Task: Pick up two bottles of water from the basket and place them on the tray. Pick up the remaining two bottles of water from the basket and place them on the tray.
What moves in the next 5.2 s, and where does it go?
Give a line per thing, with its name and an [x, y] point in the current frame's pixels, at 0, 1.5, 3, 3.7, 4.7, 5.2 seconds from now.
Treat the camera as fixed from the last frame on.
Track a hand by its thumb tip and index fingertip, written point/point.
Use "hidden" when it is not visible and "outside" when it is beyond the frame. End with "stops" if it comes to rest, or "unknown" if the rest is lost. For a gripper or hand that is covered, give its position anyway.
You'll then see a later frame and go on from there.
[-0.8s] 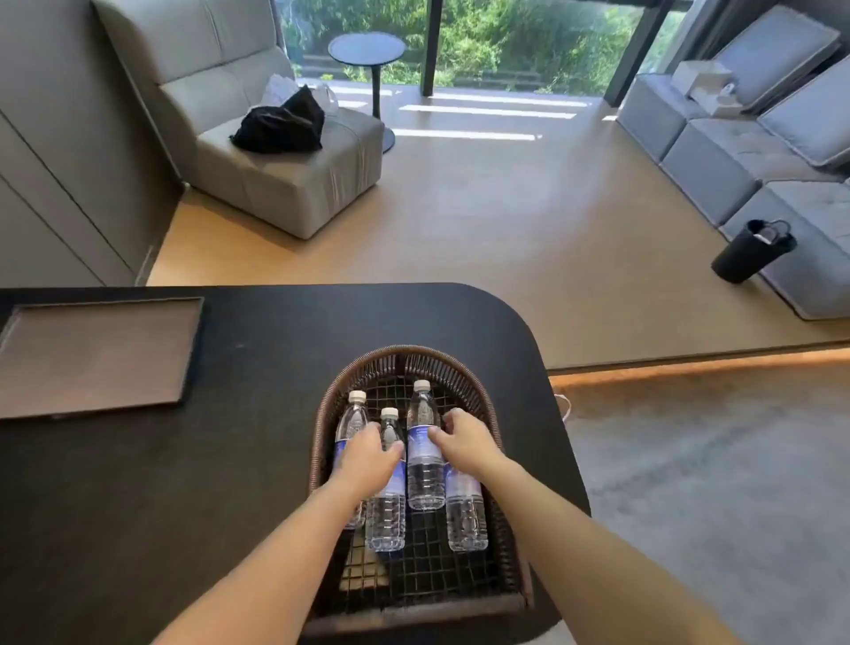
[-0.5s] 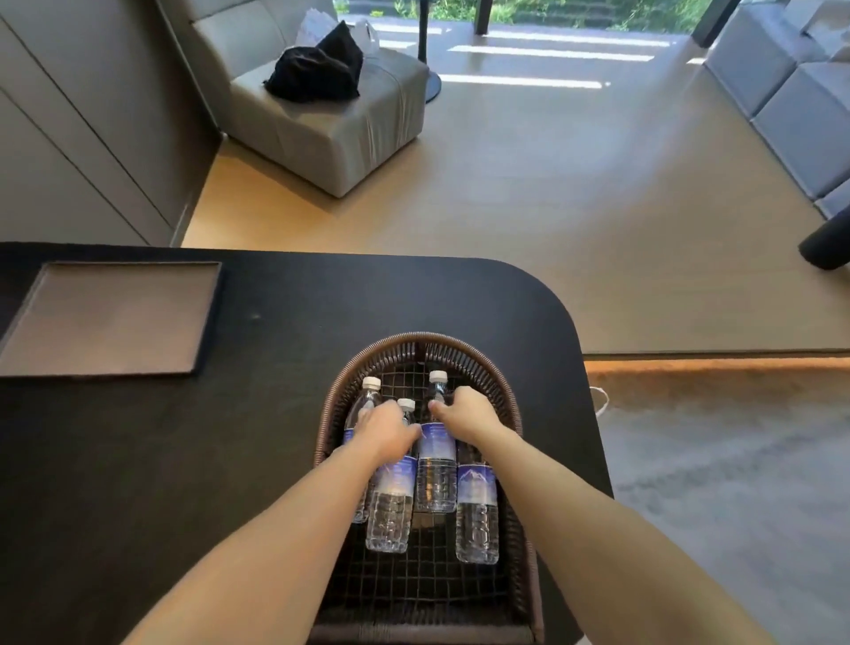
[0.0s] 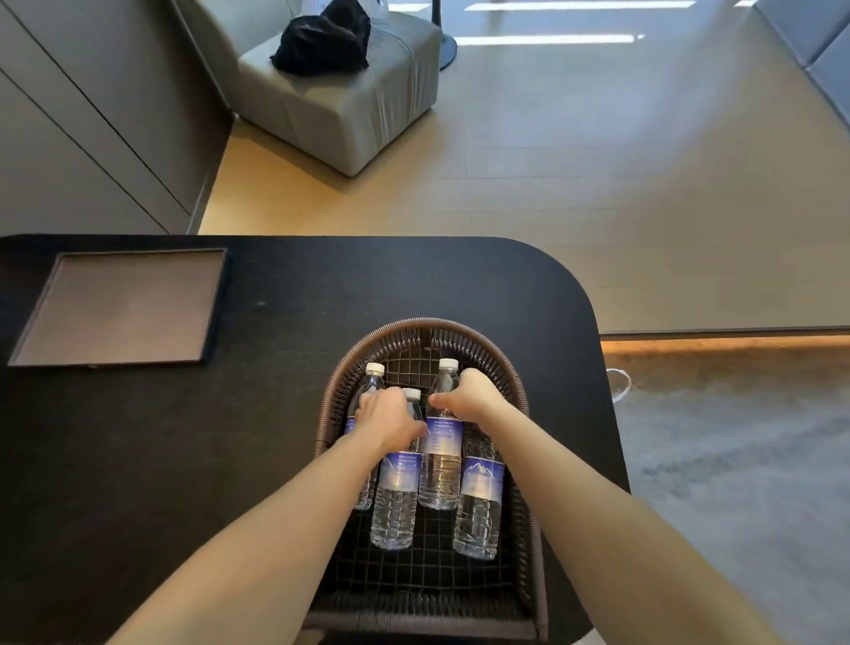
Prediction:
clear water bottle with blue label: [400, 475] [85, 498] [55, 253] [69, 249] [75, 240] [75, 240]
clear water bottle with blue label: [482, 483] [115, 550] [47, 241] [56, 234] [68, 239] [68, 239]
left hand: [426, 425]/[404, 422] [10, 543]/[30, 458] [3, 238]/outside [5, 235]/outside [51, 428]/[68, 400] [253, 580]/[269, 531]
right hand: [427, 400]/[448, 394] [66, 563]/[131, 490] [14, 242]/[33, 209] [21, 239]/[40, 202] [139, 426]/[185, 393] [335, 580]/[383, 544]

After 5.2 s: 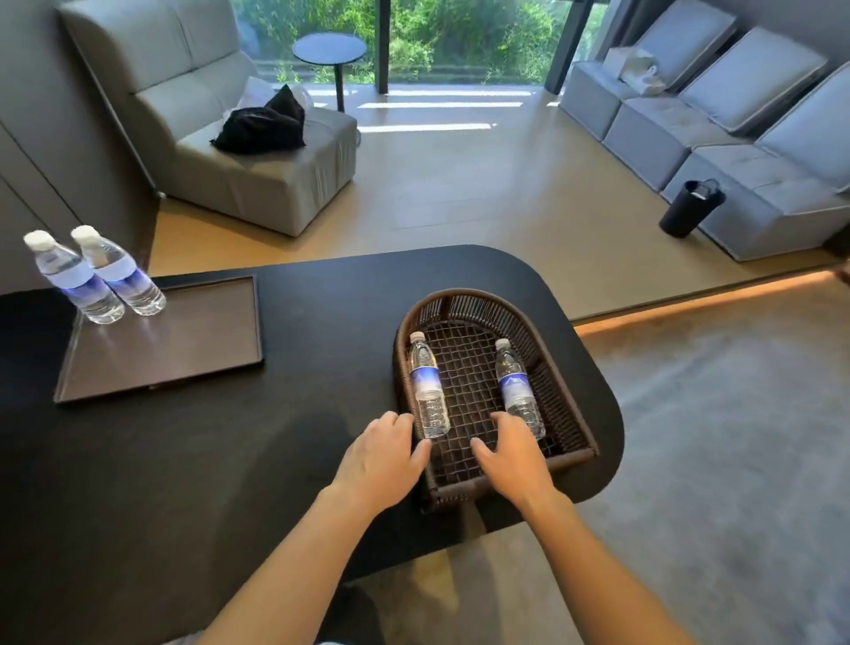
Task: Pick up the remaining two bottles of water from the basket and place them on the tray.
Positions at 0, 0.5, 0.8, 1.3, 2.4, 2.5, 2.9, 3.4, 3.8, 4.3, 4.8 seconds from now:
clear water bottle with blue label: [428, 386] [427, 382] [430, 386] [453, 393] [470, 387] [466, 387] [362, 399] [134, 393] [53, 352] [69, 317] [72, 311]
clear water bottle with blue label: [517, 390] [514, 390] [508, 398] [488, 404] [528, 402] [530, 400] [449, 395] [240, 366] [149, 335] [137, 318] [136, 312]
left hand: [430, 435]/[419, 415] [465, 376]/[432, 348] [459, 367]/[421, 339] [464, 353]/[440, 359] [494, 380]/[467, 352] [489, 385]/[460, 350] [383, 405]/[350, 356] [134, 393]/[92, 356] [50, 343]/[11, 317] [70, 309]/[37, 289] [70, 306]/[36, 283]
right hand: [473, 438]/[492, 414] [499, 376]/[511, 370] [498, 368]/[514, 361] [473, 369]/[488, 369] [515, 390]/[543, 363] [515, 395]/[547, 363] [423, 405]/[462, 355] [184, 375]/[219, 322] [89, 336]/[121, 291] [84, 315]/[113, 279] [86, 306]/[118, 276]

